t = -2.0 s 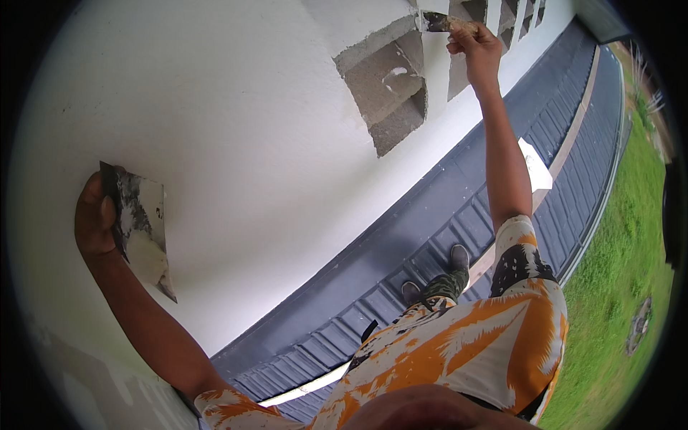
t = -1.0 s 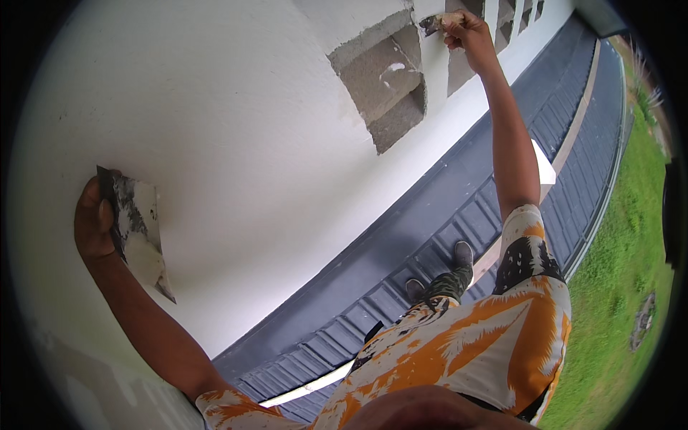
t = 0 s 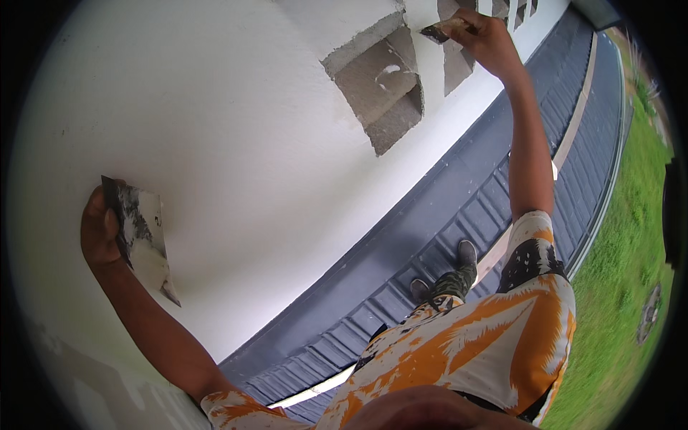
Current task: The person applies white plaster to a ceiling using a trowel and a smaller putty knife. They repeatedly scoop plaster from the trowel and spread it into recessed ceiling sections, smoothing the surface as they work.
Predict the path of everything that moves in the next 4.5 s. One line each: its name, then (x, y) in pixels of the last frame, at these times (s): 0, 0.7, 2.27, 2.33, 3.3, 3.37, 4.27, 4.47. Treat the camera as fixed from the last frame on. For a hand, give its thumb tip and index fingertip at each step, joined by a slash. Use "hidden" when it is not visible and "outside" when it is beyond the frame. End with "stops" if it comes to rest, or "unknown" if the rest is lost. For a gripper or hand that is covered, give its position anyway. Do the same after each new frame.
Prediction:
wide metal trowel with plaster: (140, 231) (143, 228) (144, 227) (145, 228) (145, 217) (139, 224) (144, 208) (144, 209)
small putty knife: (441, 32) (447, 38) (480, 112) (467, 104) (461, 132) (450, 126) (428, 18) (464, 16)
left hand: (105, 205)/(115, 186) (102, 197)/(119, 182) (107, 204)/(120, 179) (108, 205)/(121, 181) (108, 205)/(120, 174) (107, 202)/(119, 174) (106, 181)/(134, 161) (107, 182)/(134, 161)
right hand: (449, 29)/(449, 23) (458, 34)/(460, 34) (475, 78)/(457, 44) (473, 84)/(457, 46) (459, 103)/(445, 68) (457, 105)/(445, 71) (442, 16)/(444, 17) (471, 25)/(474, 24)

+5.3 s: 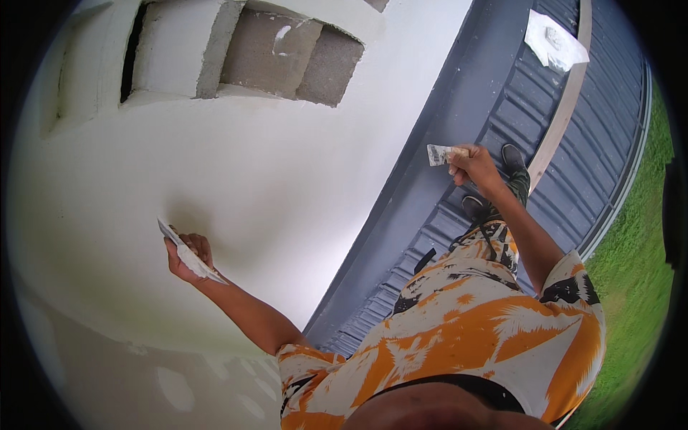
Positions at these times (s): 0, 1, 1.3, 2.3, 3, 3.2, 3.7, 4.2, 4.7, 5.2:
wide metal trowel with plaster: (188, 255) (296, 136) (284, 146) (280, 144) (162, 207) (129, 235) (122, 266) (118, 267) (114, 270) (112, 272)
small putty knife: (445, 155) (338, 127) (344, 129) (330, 110) (320, 78) (289, 52) (249, 36) (245, 41) (239, 40) (245, 28)
left hand: (164, 243)/(175, 232) (274, 145)/(274, 139) (262, 158)/(263, 153) (262, 163)/(255, 156) (137, 219)/(134, 200) (104, 232)/(110, 216) (98, 246)/(108, 244) (94, 248)/(104, 246) (94, 256)/(101, 250) (92, 257)/(98, 251)
right hand: (451, 155)/(448, 160) (381, 118)/(345, 125) (380, 106)/(346, 119) (369, 85)/(329, 100) (334, 69)/(332, 78) (299, 57)/(294, 56) (254, 50)/(250, 41) (253, 61)/(246, 44) (247, 58)/(240, 47) (253, 51)/(250, 38)

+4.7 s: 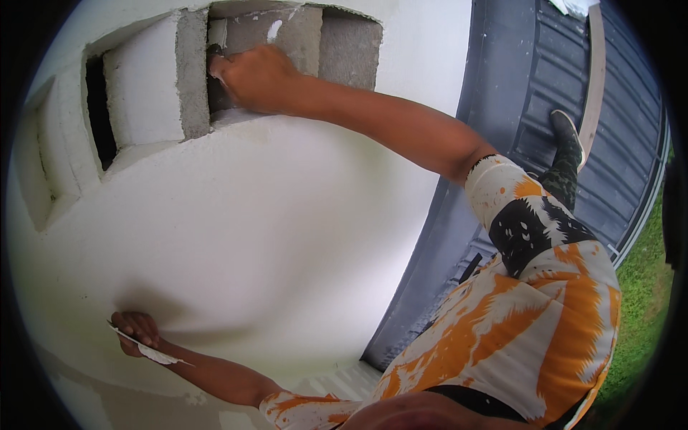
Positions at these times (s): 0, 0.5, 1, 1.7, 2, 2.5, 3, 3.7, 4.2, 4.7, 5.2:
small putty knife: (215, 56) (215, 39) (216, 30) (213, 65) (220, 51) (215, 63) (211, 55) (214, 37) (214, 47) (223, 37) (222, 43)
right hand: (232, 73)/(219, 64) (235, 63)/(227, 49) (235, 59)/(226, 31) (244, 77)/(222, 61) (248, 67)/(227, 51) (245, 73)/(224, 63) (234, 67)/(217, 60) (236, 60)/(224, 48) (239, 55)/(214, 48) (248, 53)/(228, 43) (251, 43)/(231, 42)

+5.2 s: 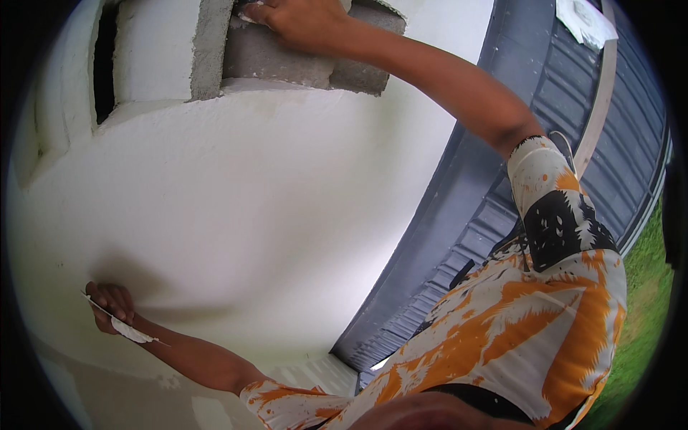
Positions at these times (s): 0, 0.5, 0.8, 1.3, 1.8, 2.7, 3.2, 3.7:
wide metal trowel with plaster: (122, 325) (123, 327) (122, 328) (121, 328) (122, 329) (123, 319) (125, 304) (129, 299)
small putty knife: (245, 13) (247, 45) (238, 38) (250, 29) (242, 20) (262, 37) (258, 34) (255, 37)
left hand: (94, 309)/(102, 302) (95, 310)/(102, 302) (95, 312)/(101, 304) (93, 311)/(100, 303) (92, 310)/(100, 303) (91, 301)/(102, 296) (96, 296)/(102, 281) (100, 293)/(102, 265)
right hand: (274, 17)/(254, 13) (285, 39)/(258, 37) (272, 36)/(250, 34) (273, 37)/(259, 29) (274, 26)/(267, 18) (291, 30)/(272, 28) (291, 24)/(266, 31) (286, 32)/(259, 39)

